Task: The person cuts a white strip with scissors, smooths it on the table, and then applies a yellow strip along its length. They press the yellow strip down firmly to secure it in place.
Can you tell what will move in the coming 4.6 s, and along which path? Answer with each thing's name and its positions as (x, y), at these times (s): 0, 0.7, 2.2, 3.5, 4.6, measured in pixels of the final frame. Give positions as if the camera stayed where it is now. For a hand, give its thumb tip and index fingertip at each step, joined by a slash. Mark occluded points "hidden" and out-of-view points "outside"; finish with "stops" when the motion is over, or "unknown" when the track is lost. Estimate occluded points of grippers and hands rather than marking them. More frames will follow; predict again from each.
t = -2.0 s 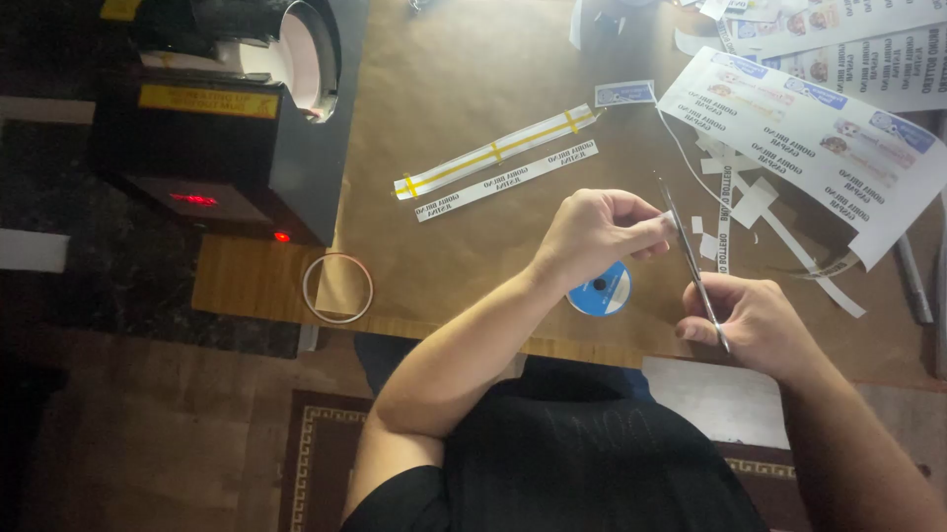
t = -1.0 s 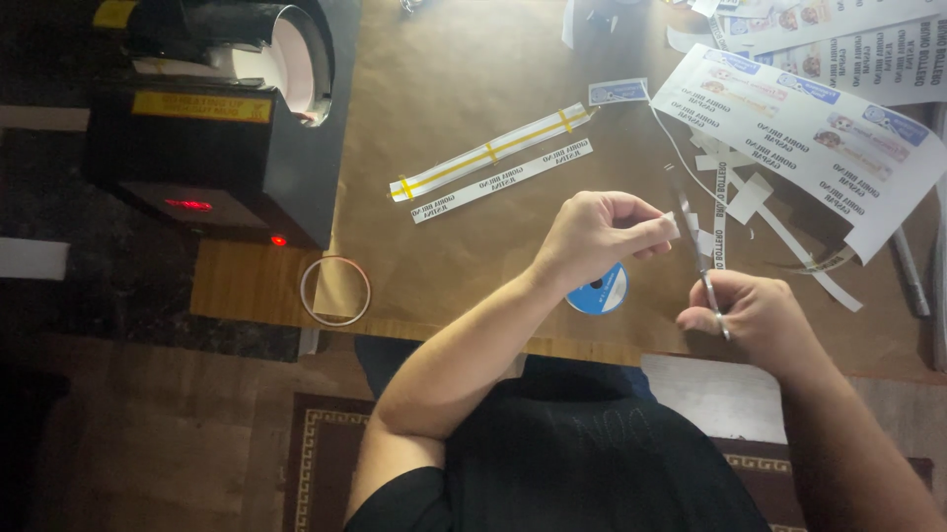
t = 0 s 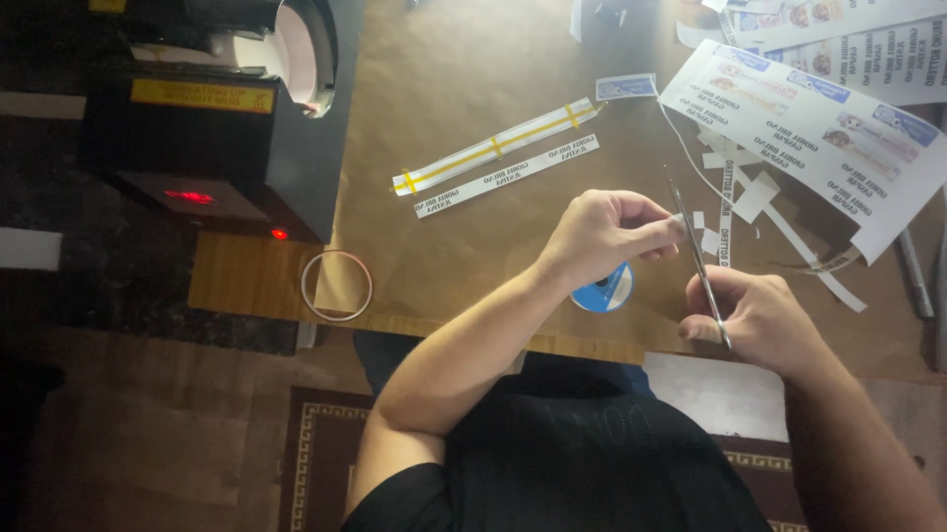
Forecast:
metal scissors: (701, 269) (729, 257) (810, 248) hidden (616, 202)
blue spool of white ribbon: (602, 290) (602, 290) (602, 290) (607, 268) hidden
white ribbon strip: (679, 226) (676, 226) (673, 219) (528, 271) (536, 217)
left hand: (687, 226)/(677, 236) (680, 227)/(674, 236) (674, 216)/(675, 223) (468, 286)/(479, 297) (444, 254)/(437, 235)
right hand: (674, 324)/(704, 321) (694, 315)/(709, 305) (757, 303)/(775, 310) (603, 285)/(655, 235) (643, 200)/(648, 169)

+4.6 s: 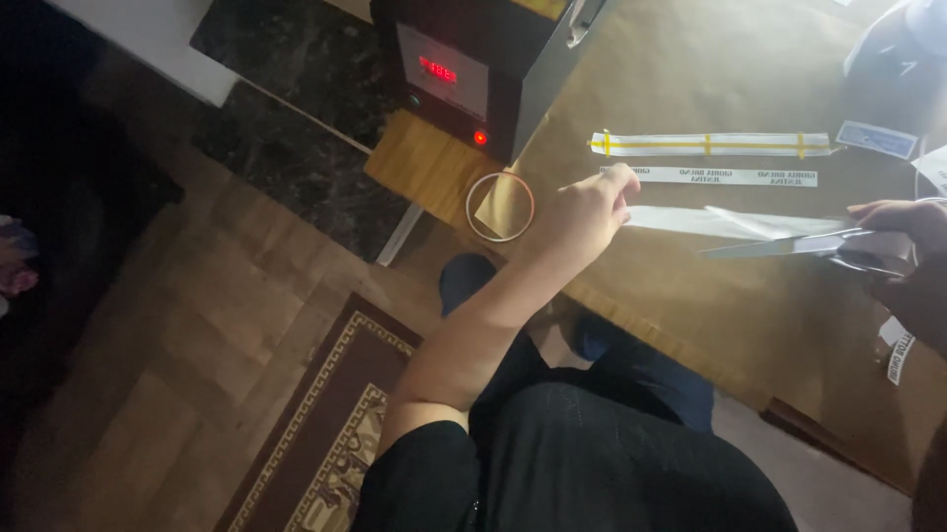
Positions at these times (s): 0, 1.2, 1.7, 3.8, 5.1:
white ribbon strip: (725, 223) (714, 207) (717, 203) hidden hidden
left hand: (623, 217)/(629, 197) (677, 284)/(678, 212) (692, 273)/(686, 207) (405, 110)/outside (397, 59)/(417, 4)
right hand: (838, 255)/(866, 225) (902, 252)/(875, 211) (916, 228)/(865, 207) unknown

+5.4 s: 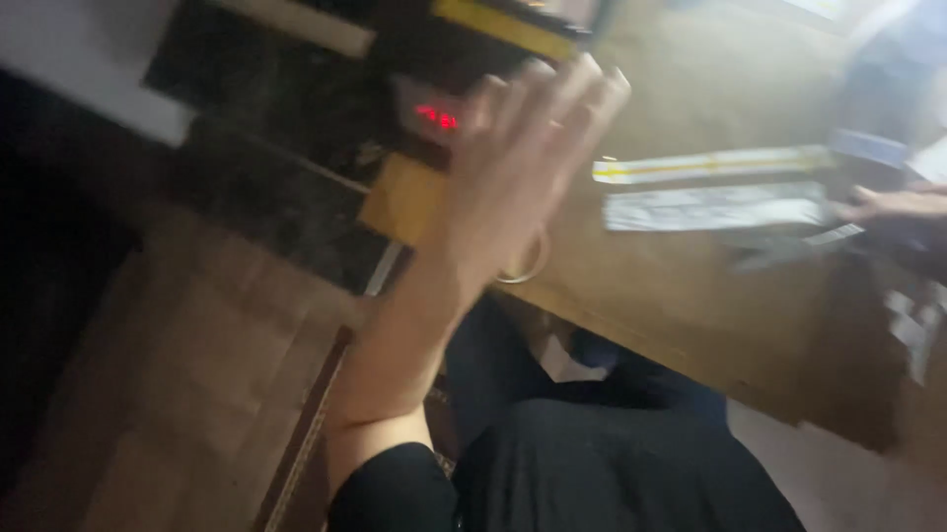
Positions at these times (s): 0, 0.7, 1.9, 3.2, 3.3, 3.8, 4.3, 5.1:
metal scissors: (806, 247) (844, 275) (844, 280) (885, 279) (905, 294) (922, 384) (884, 309) (876, 309)
white ribbon strip: (710, 216) (692, 237) (694, 247) (698, 238) (695, 240) stops
left hand: (573, 128)/(616, 97) (857, 237)/(855, 229) (850, 259)/(851, 237) (869, 243)/(880, 209) (873, 242)/(875, 211) (886, 248)/(875, 211) (885, 251)/(868, 213) (895, 254)/(860, 211)
right hand: (853, 196)/(859, 226) (926, 268)/(857, 244) outside/(869, 248) outside/(930, 241) outside (911, 440)/(884, 433) (856, 360)/(858, 372) (838, 359)/(854, 375)

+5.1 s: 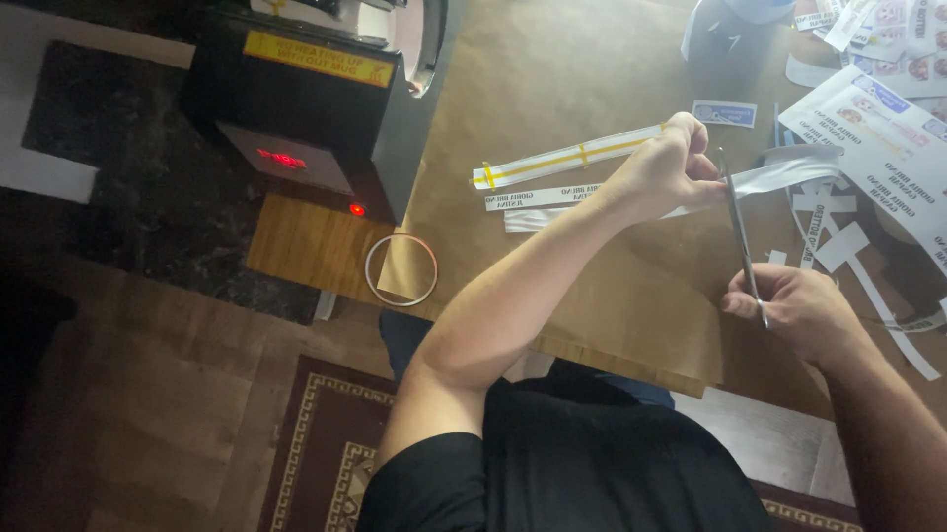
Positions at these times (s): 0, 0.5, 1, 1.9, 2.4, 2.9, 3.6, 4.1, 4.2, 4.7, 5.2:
metal scissors: (741, 244) (745, 243) (740, 238) (737, 240) (798, 274) (836, 341) (860, 347) hidden hidden hidden hidden
blue spool of white ribbon: (805, 164) (805, 164) (805, 164) (805, 164) (805, 164) (805, 164) (805, 164) (817, 240) (818, 222) (846, 212) (846, 212)
white ribbon strip: (555, 220) (559, 219) (556, 220) (559, 218) (546, 217) (554, 220) (624, 234) (604, 229) stops
left hand: (733, 194)/(697, 157) (731, 197)/(697, 159) (727, 199)/(696, 161) (730, 207)/(699, 166) (715, 212)/(698, 168) (701, 210)/(731, 190) (574, 243)/(585, 206) (609, 349)/(605, 284) (609, 342)/(597, 267) (589, 283)/(564, 222) (548, 254)/(549, 220)
right hand: (717, 300)/(736, 310) (726, 296)/(737, 309) (716, 293)/(731, 302) (713, 292)/(729, 300) (772, 332)/(778, 318) (824, 409)/(887, 382) (849, 330)/(858, 331) (787, 206)/(787, 190) (798, 203)/(803, 183) (699, 221)/(715, 193) (693, 220)/(701, 218)

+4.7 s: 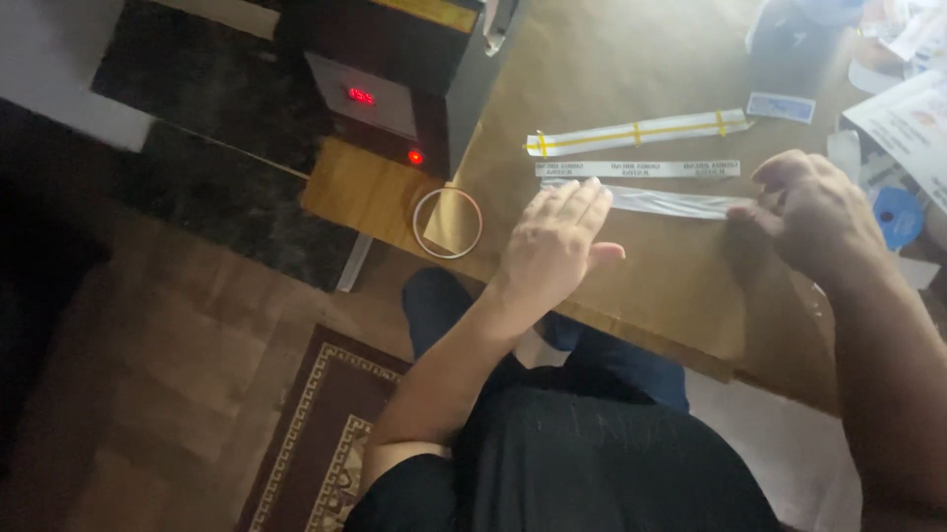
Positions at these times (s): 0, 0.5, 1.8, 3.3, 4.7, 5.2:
white ribbon strip: (651, 201) (643, 206) (640, 186) (639, 239) (621, 234) (614, 230)
paper strip with black text: (638, 168) (638, 168) (639, 168) (641, 228) (617, 229) (613, 227)
left hand: (627, 254)/(609, 193) (589, 224)/(594, 191) (579, 161)/(583, 165) (543, 251)/(563, 207) (541, 249)/(545, 229) (541, 238)/(554, 227)
right hand: (739, 209)/(758, 186) (733, 210)/(741, 209) (708, 188)/(709, 188) (763, 230)/(748, 215) (666, 303)/(669, 230) (673, 277)/(673, 218)

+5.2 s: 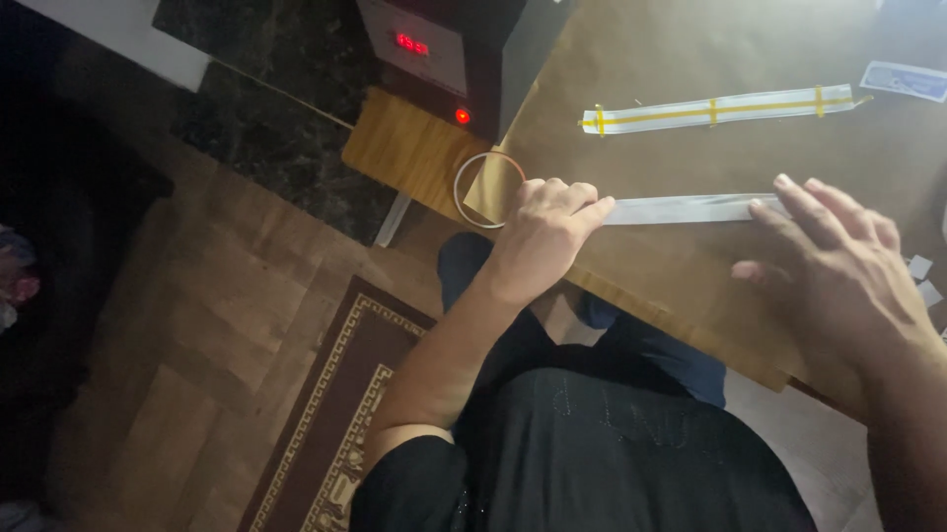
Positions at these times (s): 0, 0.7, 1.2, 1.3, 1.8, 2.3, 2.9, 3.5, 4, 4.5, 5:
white ribbon strip: (681, 210) (694, 209) (693, 210) (692, 209) (702, 209) (706, 200) (696, 200) (700, 199) (700, 198) (712, 195) (711, 199)
paper strip with black text: (681, 207) (694, 207) (693, 209) (693, 209) (704, 209) (708, 200) (698, 199) (701, 198) (700, 198) (713, 193) (712, 197)
left hand: (596, 212)/(612, 201) (600, 206)/(625, 183) (602, 204)/(621, 195) (605, 208)/(616, 198) (617, 201)/(617, 200) (612, 200)/(613, 203) (603, 211)/(609, 173) (721, 262)/(738, 193) (737, 305)/(740, 215) stops
right hand: (742, 269)/(753, 202) (787, 215)/(789, 218) (797, 211)/(786, 214) (801, 214)/(788, 216) (800, 211)/(794, 221) (814, 197)/(801, 199) (792, 196)/(805, 188) (784, 193)/(797, 178) (785, 193)/(798, 178) (926, 176)/(915, 162) (859, 177)/(862, 163)

